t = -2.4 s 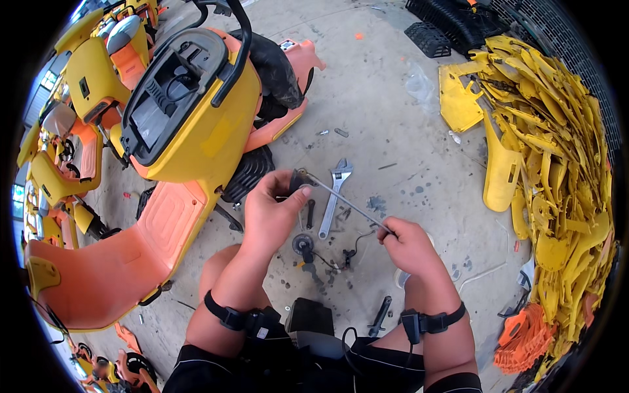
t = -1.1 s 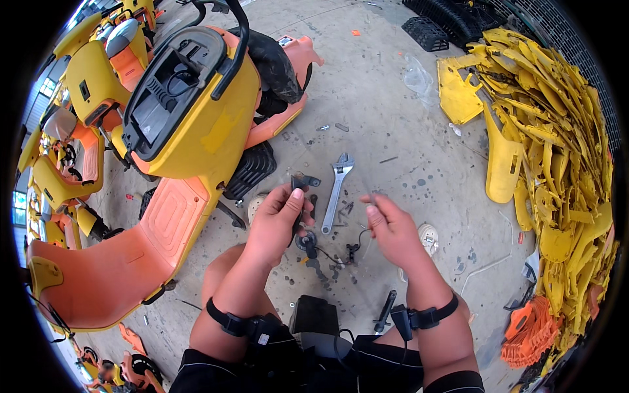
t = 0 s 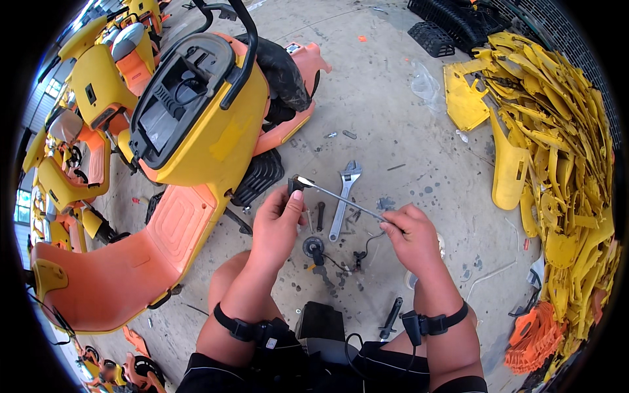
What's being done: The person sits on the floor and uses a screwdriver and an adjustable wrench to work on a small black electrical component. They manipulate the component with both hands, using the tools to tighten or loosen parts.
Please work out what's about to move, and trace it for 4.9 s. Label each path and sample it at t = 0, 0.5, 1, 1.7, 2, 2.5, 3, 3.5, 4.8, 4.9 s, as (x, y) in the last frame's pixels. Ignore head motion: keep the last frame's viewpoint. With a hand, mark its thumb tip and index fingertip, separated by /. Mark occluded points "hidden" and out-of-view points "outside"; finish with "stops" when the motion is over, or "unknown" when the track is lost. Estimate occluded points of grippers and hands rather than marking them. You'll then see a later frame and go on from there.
long screwdriver with black handle: (366, 211) (363, 215) (395, 191) (350, 207) (351, 208) (354, 207) (355, 223) (354, 226) stops
small black lever component: (294, 188) (293, 186) (309, 192) (310, 196) (310, 196) (298, 192) (298, 187) stops
left hand: (299, 193)/(303, 191) (299, 192)/(301, 190) (316, 195)/(315, 196) (323, 196)/(316, 193) (324, 198)/(318, 195) (275, 172)/(309, 198) (284, 178)/(308, 194) (311, 189)/(307, 194) stops
right hand: (385, 226)/(384, 217) (380, 231)/(379, 223) (395, 215)/(391, 216) (363, 228)/(366, 228) (363, 226)/(366, 223) (368, 224)/(370, 224) (370, 235)/(374, 236) (370, 242)/(374, 244) (372, 247)/(383, 255) (371, 246)/(381, 252)

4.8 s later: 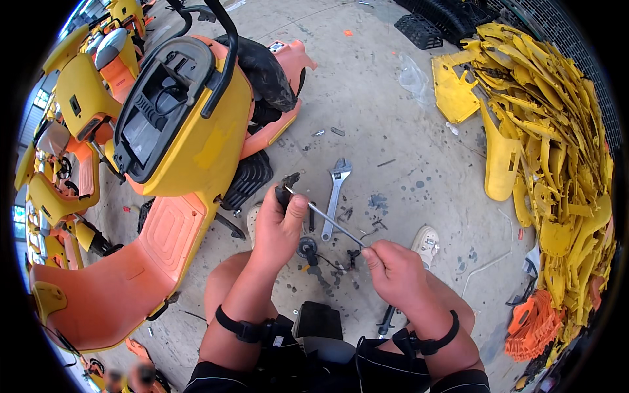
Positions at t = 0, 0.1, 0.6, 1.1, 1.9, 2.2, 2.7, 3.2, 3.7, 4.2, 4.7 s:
long screwdriver with black handle: (349, 235) (347, 234) (347, 232) (349, 226) (364, 230) (370, 232) (378, 233) (408, 218) (389, 212) (348, 223) (357, 222)
small black lever component: (284, 194) (282, 194) (283, 191) (284, 190) (292, 199) (293, 207) (294, 212) (293, 207) (301, 210) (303, 205) (302, 200)
left hand: (303, 193)/(294, 201) (301, 193)/(294, 201) (301, 191)/(297, 197) (305, 187)/(299, 196) (320, 207)/(294, 203) (323, 214)/(292, 217) (325, 219)/(291, 222) (320, 207)/(290, 220) (327, 214)/(310, 225) (320, 202)/(308, 212) (320, 197)/(313, 203)
right hand: (365, 252)/(376, 259) (364, 251)/(374, 256) (363, 251)/(371, 255) (362, 248)/(370, 254) (380, 243)/(389, 247) (389, 243)/(397, 247) (395, 241)/(404, 244) (413, 225)/(420, 235) (396, 223)/(406, 232) (361, 243)/(367, 244) (373, 239)/(378, 237)

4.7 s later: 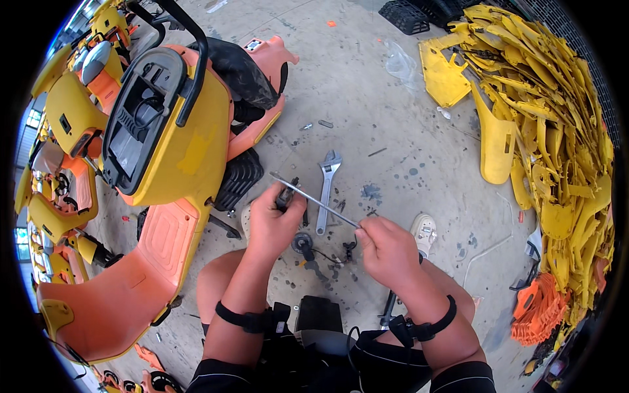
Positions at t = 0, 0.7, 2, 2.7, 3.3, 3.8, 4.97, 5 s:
long screwdriver with black handle: (342, 217) (339, 222) (364, 231) (359, 237) (359, 237) (359, 237) (374, 192) (369, 192)
small black lever component: (285, 197) (288, 204) (278, 200) (276, 200) (276, 200) (277, 199) (311, 199) (313, 199)
left hand: (303, 194)/(296, 200) (302, 202)/(297, 205) (309, 212)/(271, 206) (305, 212)/(269, 205) (305, 212)/(269, 204) (306, 212)/(270, 205) (325, 204)/(323, 197) (327, 205)/(325, 197)
right hand: (360, 233)/(364, 231) (356, 239)/(358, 236) (387, 248)/(382, 235) (382, 255)/(377, 242) (379, 254)/(376, 243) (378, 253)/(374, 242) (362, 212)/(360, 200) (359, 213)/(356, 202)

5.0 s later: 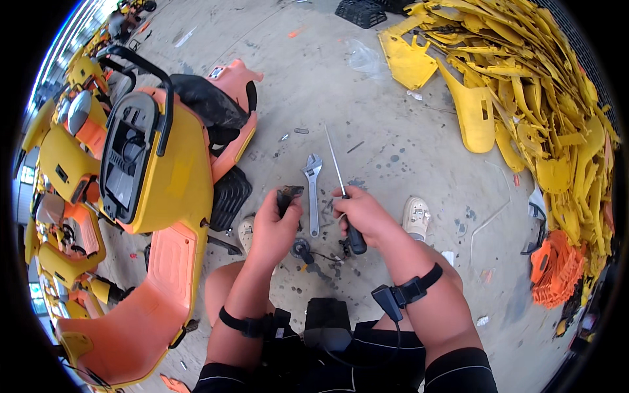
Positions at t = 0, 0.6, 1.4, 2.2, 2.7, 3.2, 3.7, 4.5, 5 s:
long screwdriver with black handle: (341, 183) (346, 176) (376, 181) (335, 167) (327, 166) (313, 179) (317, 184) (323, 177) (327, 174)
small black lever component: (286, 198) (311, 192) (315, 177) (293, 180) (285, 174) (277, 176) (296, 179) (313, 196) (316, 194)
left hand: (299, 201)/(298, 195) (323, 196)/(318, 181) (323, 193)/(316, 170) (300, 191)/(316, 188) (295, 183)/(304, 181) (287, 182)/(295, 180) (304, 189)/(312, 190) (318, 218)/(311, 216) (321, 216)/(313, 216)
right hand: (334, 204)/(332, 195) (342, 202)/(342, 188) (357, 185)/(359, 173) (323, 204)/(319, 204) (328, 202)/(329, 198) (322, 215)/(324, 209) (325, 220)/(326, 214) (324, 217)/(326, 215) (327, 215)/(329, 213)

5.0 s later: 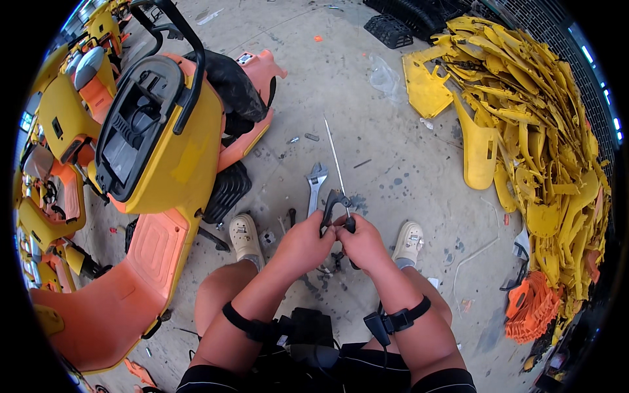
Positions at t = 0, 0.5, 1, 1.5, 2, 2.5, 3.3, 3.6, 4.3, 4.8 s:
long screwdriver with black handle: (342, 188) (347, 181) (348, 179) (349, 181) (350, 184) (352, 185) stops
right hand: (336, 229)/(337, 227) (339, 220)/(339, 219) (340, 220)/(341, 219) (341, 221)/(342, 221) (343, 224)/(344, 223) stops

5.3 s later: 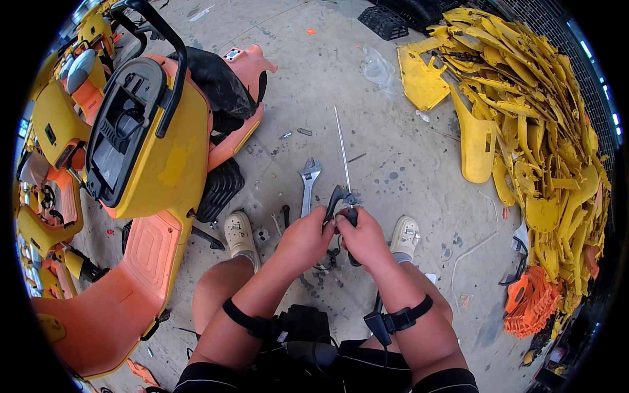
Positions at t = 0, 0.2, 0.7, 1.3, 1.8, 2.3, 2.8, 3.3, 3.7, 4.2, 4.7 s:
small black lever component: (333, 201) (333, 200) (324, 191) (321, 189) (310, 186) stops
left hand: (334, 225)/(321, 223) (334, 223)/(321, 219) (332, 218)/(313, 205) (332, 217)/(314, 205) (332, 215)/(316, 201) stops

